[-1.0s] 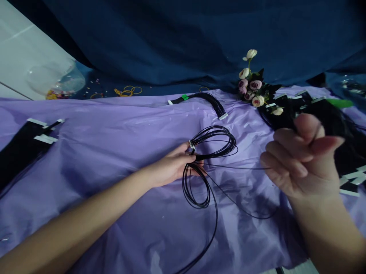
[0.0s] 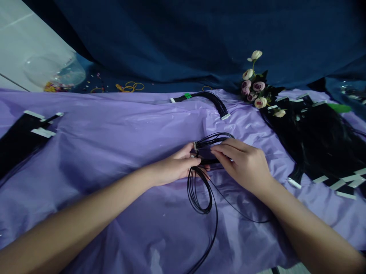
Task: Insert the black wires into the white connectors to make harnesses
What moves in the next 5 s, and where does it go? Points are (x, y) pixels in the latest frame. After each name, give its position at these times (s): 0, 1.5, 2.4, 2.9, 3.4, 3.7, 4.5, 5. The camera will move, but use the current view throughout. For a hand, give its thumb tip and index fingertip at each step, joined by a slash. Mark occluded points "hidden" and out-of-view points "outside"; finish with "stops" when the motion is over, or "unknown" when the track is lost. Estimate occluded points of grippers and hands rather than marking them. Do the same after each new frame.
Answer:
left hand: (205, 160)/(206, 153) (203, 158)/(205, 151) stops
right hand: (217, 152)/(212, 150) (218, 172)/(210, 169) (220, 191)/(220, 199) (229, 182)/(223, 189) (223, 192)/(219, 195) (219, 189)/(216, 194) (264, 132)/(256, 139) (236, 147)/(236, 146)

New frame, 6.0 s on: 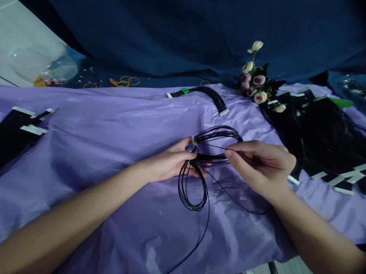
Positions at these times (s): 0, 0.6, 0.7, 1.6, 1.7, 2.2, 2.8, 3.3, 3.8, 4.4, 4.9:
left hand: (200, 155)/(204, 145) (200, 156)/(203, 148) (200, 156)/(204, 147) (200, 156)/(202, 149) (201, 156)/(202, 149) (201, 156)/(201, 145) (200, 157)/(201, 143) (201, 158)/(201, 142) (202, 159)/(201, 147) (201, 163)/(201, 153) (196, 156)/(202, 147)
right hand: (227, 153)/(228, 151) (218, 152)/(218, 154) (217, 153)/(217, 155) (216, 155)/(216, 159) (217, 156)/(216, 161) (216, 153)/(213, 161) (214, 154)/(212, 163) (214, 152)/(214, 165) (213, 149)/(217, 154) (207, 150)/(202, 149) (226, 166)/(222, 166)

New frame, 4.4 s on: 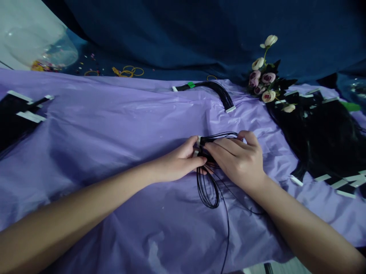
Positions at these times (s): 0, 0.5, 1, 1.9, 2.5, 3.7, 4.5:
black wire harness with white connectors: (209, 158) (209, 153) (206, 149) (211, 148) (210, 156) stops
left hand: (208, 160)/(208, 149) (202, 152)/(208, 143) (197, 147)/(206, 137) (202, 146)/(206, 138) (207, 155)/(212, 146) (207, 157)/(212, 137) (208, 157)/(216, 143)
right hand: (214, 146)/(209, 146) (235, 164)/(232, 164) (234, 184)/(224, 185) (343, 175)/(301, 140) (219, 149)/(213, 145) (214, 149)/(211, 147) (214, 149)/(209, 147)

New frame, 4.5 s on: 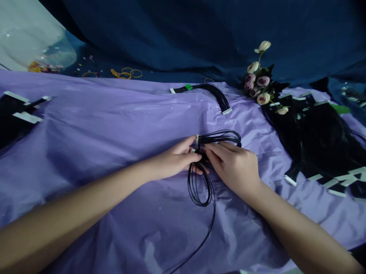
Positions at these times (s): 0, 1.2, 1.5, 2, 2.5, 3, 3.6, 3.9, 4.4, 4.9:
left hand: (204, 157)/(212, 144) (199, 149)/(203, 142) (202, 149)/(203, 142) (203, 151)/(204, 142) (204, 154)/(204, 135) (203, 155)/(203, 135) (206, 157)/(206, 137) (206, 157)/(206, 138) (205, 159)/(204, 134) (206, 159)/(206, 134)
right hand: (210, 150)/(205, 148) (291, 121)/(264, 127) (224, 152)/(222, 154) (222, 150)/(222, 153) (223, 151)/(223, 156) (222, 153)/(222, 160) (215, 151)/(210, 151) (211, 150)/(209, 155) (207, 150)/(206, 157) (206, 147)/(205, 154)

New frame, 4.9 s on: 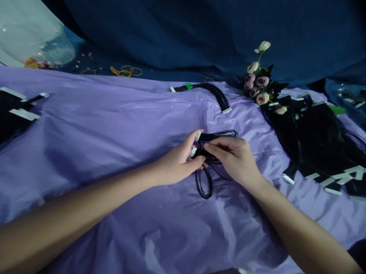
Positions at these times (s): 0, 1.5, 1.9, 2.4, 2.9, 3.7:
black wire harness with white connectors: (209, 155) (219, 140) (226, 118) (192, 123) (179, 144) (167, 132)
left hand: (206, 157)/(206, 132) (191, 132)/(192, 126) (188, 133)/(196, 114) (98, 43)/(123, 65) (115, 48)/(125, 73) (68, 28)/(78, 32)
right hand: (206, 146)/(205, 152) (297, 120)/(265, 137) (246, 135)/(246, 132) (229, 171)/(222, 159) (221, 187)/(231, 181) (218, 180)/(208, 173)

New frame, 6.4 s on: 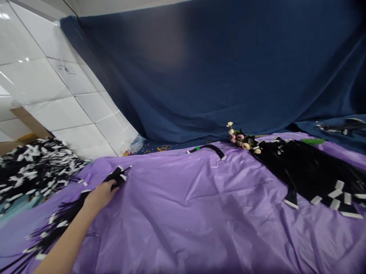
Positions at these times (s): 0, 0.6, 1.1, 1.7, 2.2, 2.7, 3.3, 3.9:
black wire harness with white connectors: hidden hidden (165, 134) (202, 154) (218, 175) (214, 182) (210, 180) (207, 176)

